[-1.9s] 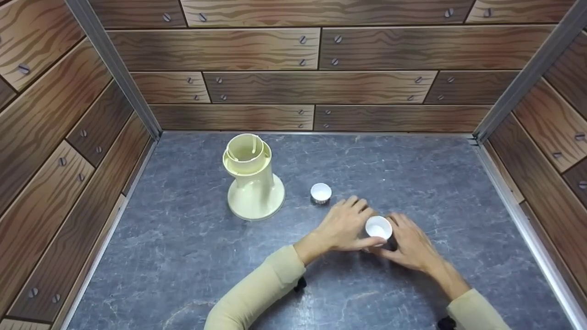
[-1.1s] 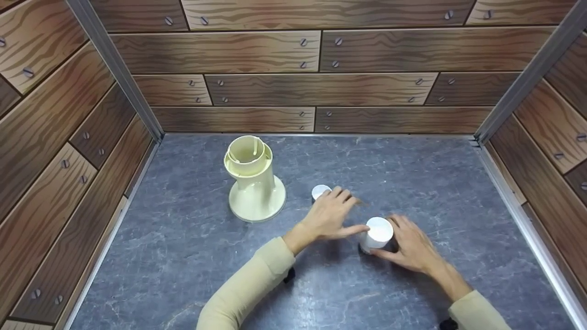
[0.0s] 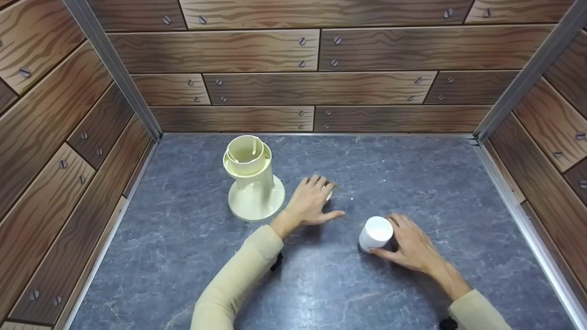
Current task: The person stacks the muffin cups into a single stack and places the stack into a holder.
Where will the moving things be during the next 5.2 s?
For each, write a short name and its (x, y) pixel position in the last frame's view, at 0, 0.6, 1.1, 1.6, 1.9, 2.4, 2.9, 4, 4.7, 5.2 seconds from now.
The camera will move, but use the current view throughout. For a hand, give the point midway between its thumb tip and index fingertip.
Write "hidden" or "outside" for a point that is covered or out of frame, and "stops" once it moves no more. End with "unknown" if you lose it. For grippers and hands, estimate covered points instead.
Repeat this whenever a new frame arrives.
single white muffin cup: (329, 195) (329, 195) (323, 194) (323, 193) (323, 194) (326, 196) (330, 198) (343, 207) (349, 210) (353, 209)
left hand: (347, 202) (338, 196) (333, 197) (330, 198) (330, 198) (333, 199) (337, 202) (349, 210) (357, 213) (362, 213)

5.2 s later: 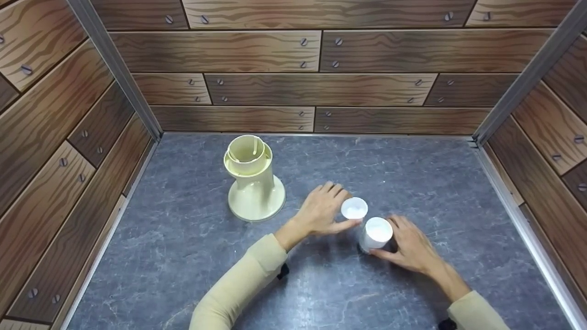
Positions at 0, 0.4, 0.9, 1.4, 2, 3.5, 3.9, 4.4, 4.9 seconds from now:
single white muffin cup: (354, 209) (360, 212) (367, 216) (373, 219) (378, 225) (379, 230) (379, 230) (378, 230) (374, 229)
left hand: (362, 213) (368, 216) (376, 219) (381, 224) (386, 229) (386, 234) (385, 233) (381, 234) (378, 234)

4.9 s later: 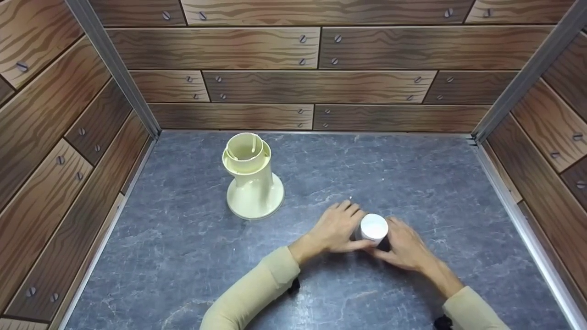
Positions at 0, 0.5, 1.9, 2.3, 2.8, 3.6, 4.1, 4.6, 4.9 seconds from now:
single white muffin cup: (373, 226) (367, 227) (335, 215) (326, 211) (315, 201) (293, 181) (281, 169) (271, 157) (262, 151)
stack of white muffin cups: (372, 231) (367, 230) (335, 219) (325, 214) (315, 205) (293, 185) (281, 173) (271, 162) (262, 156)
left hand: (377, 231) (369, 232) (336, 221) (327, 219) (317, 209) (296, 191) (285, 180) (275, 169) (267, 163)
right hand: (377, 237) (372, 237) (342, 226) (334, 222) (322, 212) (303, 195) (293, 184) (284, 173) (276, 167)

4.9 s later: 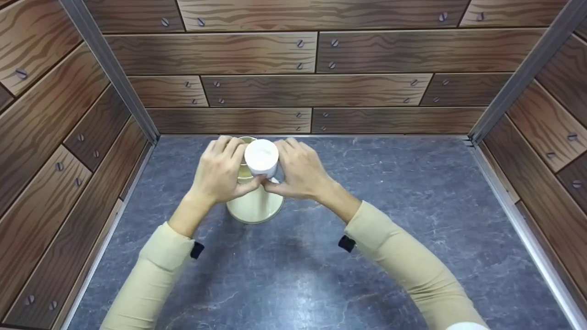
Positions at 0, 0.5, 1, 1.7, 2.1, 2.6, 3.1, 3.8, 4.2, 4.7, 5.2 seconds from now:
single white muffin cup: (261, 155) (251, 147) (246, 142) stops
stack of white muffin cups: (261, 159) (252, 152) (246, 146) stops
left hand: (267, 167) (256, 160) (250, 155) stops
right hand: (275, 170) (267, 162) (260, 156) (256, 156) (256, 157) (255, 156) (258, 157) (259, 159) stops

